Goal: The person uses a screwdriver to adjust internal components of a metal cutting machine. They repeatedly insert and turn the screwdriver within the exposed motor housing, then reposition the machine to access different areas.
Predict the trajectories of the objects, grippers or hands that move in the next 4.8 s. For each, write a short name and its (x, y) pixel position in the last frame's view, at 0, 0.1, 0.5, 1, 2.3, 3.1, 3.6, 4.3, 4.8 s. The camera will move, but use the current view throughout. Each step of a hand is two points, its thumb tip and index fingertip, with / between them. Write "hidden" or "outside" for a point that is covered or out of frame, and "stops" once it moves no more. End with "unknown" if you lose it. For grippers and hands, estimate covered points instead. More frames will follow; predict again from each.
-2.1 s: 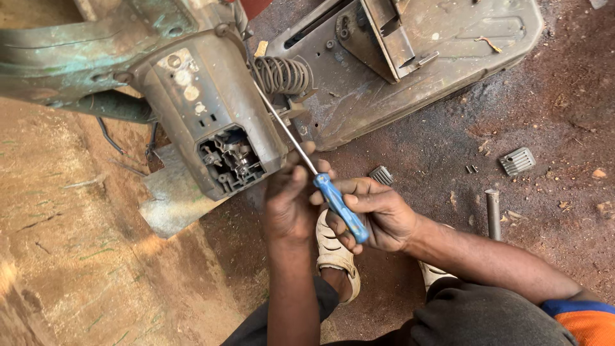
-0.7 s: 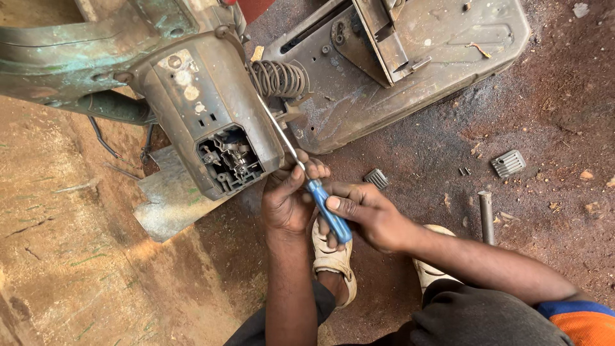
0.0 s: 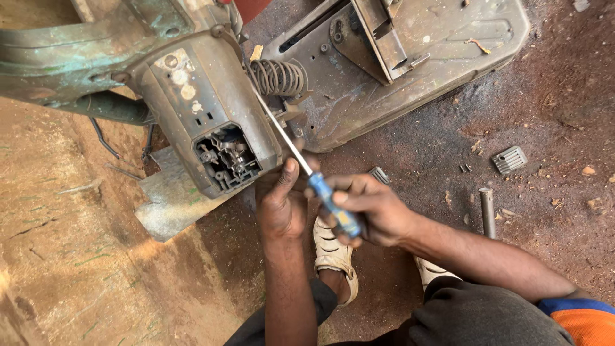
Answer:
blue-handled screwdriver: (308, 170) (310, 165) (307, 164) (304, 166) (312, 157) (322, 147) (313, 144) stops
left hand: (292, 167)/(300, 153) (293, 170)/(305, 153) (299, 154)/(305, 149) (296, 159)/(304, 149) (312, 161)/(315, 152) (325, 158)/(332, 150) (320, 156)/(331, 151) (315, 151)/(336, 153) (313, 150)/(326, 152)
right hand: (328, 202)/(309, 201) (333, 195)/(308, 197) (323, 198)/(324, 183) (325, 202)/(317, 199) (328, 196)/(335, 186) (339, 182)/(356, 178) (334, 177)/(344, 163) (335, 186)/(343, 182) (337, 181)/(346, 178)

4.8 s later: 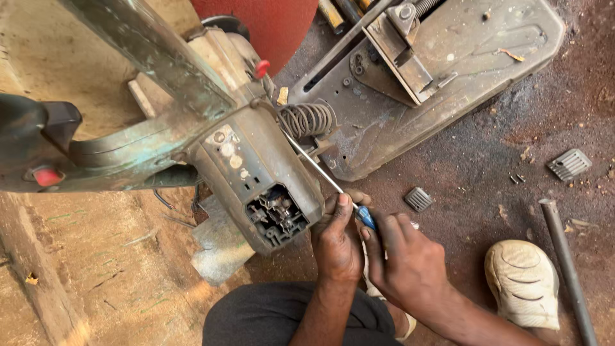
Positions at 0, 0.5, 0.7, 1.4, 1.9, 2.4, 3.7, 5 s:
blue-handled screwdriver: (339, 190) (345, 199) (342, 197) (345, 196) (339, 193) (343, 196) (342, 193) (347, 232)
metal chop saw: (246, 160) (246, 160) (246, 160) (246, 160) (246, 160) (246, 160) (246, 160) (264, 176)
left hand: (341, 199)/(354, 199) (345, 203)/(356, 203) (342, 200)/(352, 198) (345, 201)/(358, 198) (344, 202)/(355, 202) (347, 204)/(359, 205) (350, 202)/(362, 202) (337, 212)/(345, 206)
right hand: (369, 228)/(377, 222) (373, 222)/(373, 231) (366, 235)/(377, 231) (365, 220)/(374, 224) (360, 225)/(374, 224) (376, 214)/(373, 228) (362, 219)/(368, 240) (275, 88)/(276, 85)

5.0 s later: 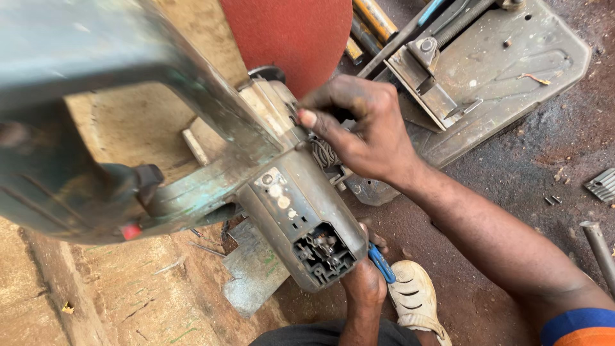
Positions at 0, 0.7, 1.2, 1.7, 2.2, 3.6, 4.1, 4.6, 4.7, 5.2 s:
blue-handled screwdriver: (370, 248) (375, 255) (394, 279) outside outside (386, 242) (384, 246) (367, 262) stops
metal chop saw: (291, 197) (299, 188) (294, 177) stops
grey slotted vent cover: (603, 185) (603, 185) (603, 185) (603, 185) (603, 185) outside outside (481, 226) (471, 225) (449, 218)
left hand: (359, 228)/(366, 222) (367, 231)/(373, 223) (401, 269)/(418, 267) outside outside (401, 246)/(394, 227) (405, 242)/(391, 224) (432, 229)/(451, 235) (437, 234)/(448, 235) (403, 244)/(409, 233)
right hand: (305, 116)/(306, 112) (323, 130)/(317, 108) (423, 235)/(412, 207) outside/(536, 290) outside/(568, 305) outside outside (543, 207)/(542, 197) (582, 194)/(577, 196) (589, 203)/(612, 205)

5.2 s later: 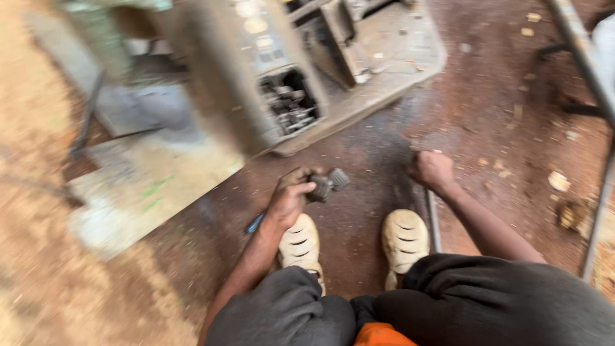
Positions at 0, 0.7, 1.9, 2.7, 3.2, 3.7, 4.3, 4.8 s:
metal chop saw: (248, 53) (248, 53) (248, 53) (342, 5) (340, 7) (342, 9) (351, 23) (349, 27)
grey slotted vent cover: (319, 188) (269, 181) (242, 114) hidden hidden hidden hidden hidden
left hand: (312, 184)/(319, 173) (251, 171)/(257, 166) (236, 120)/(205, 63) (372, 56)/(345, 46) (381, 63)/(367, 70) (259, 87)/(232, 43) (278, 84)/(274, 91) (272, 85)/(271, 90)
right hand: (410, 167)/(420, 169) (415, 169)/(424, 174) (488, 142)/(481, 136) outside outside outside outside outside

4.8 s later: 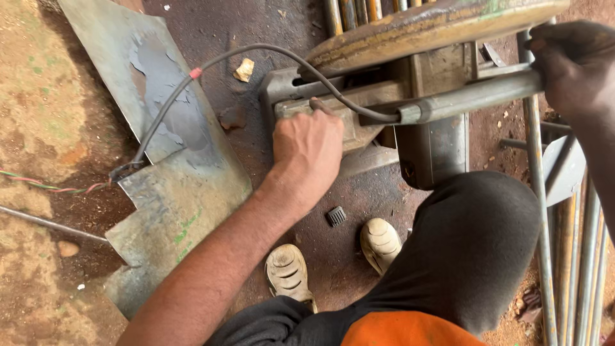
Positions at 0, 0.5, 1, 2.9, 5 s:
metal chop saw: (423, 111) (435, 116) (435, 115) (459, 107) (462, 102)
grey slotted vent cover: hidden (385, 177) (376, 181) (414, 167) (425, 160)
left hand: (318, 136)/(312, 140) (374, 193)/(391, 171) (370, 187)/(376, 168) (403, 169)/(403, 158) (414, 159)/(417, 148)
right hand: (545, 41)/(537, 46) (567, 44)/(565, 43) (559, 49)/(550, 42) (589, 51)/(573, 49) (584, 62)/(572, 57)

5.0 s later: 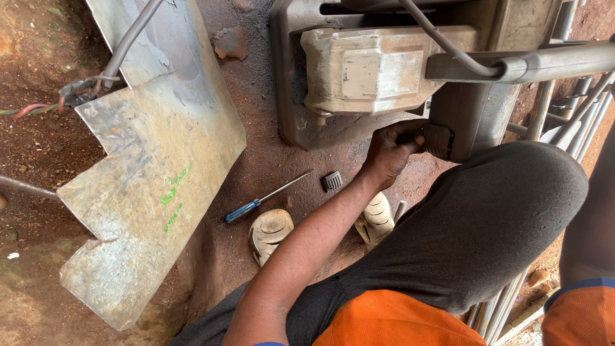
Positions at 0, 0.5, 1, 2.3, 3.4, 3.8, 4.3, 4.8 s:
metal chop saw: (466, 77) (466, 77) (466, 77) (464, 79) (460, 88) (464, 95) (464, 101) (466, 101)
left hand: (425, 139)/(427, 126) (428, 142)/(424, 132) (427, 142)/(424, 133) (449, 141)/(425, 137) (443, 146)/(419, 138) (442, 151)/(416, 144) (441, 154)/(411, 143) (446, 151)/(420, 147)

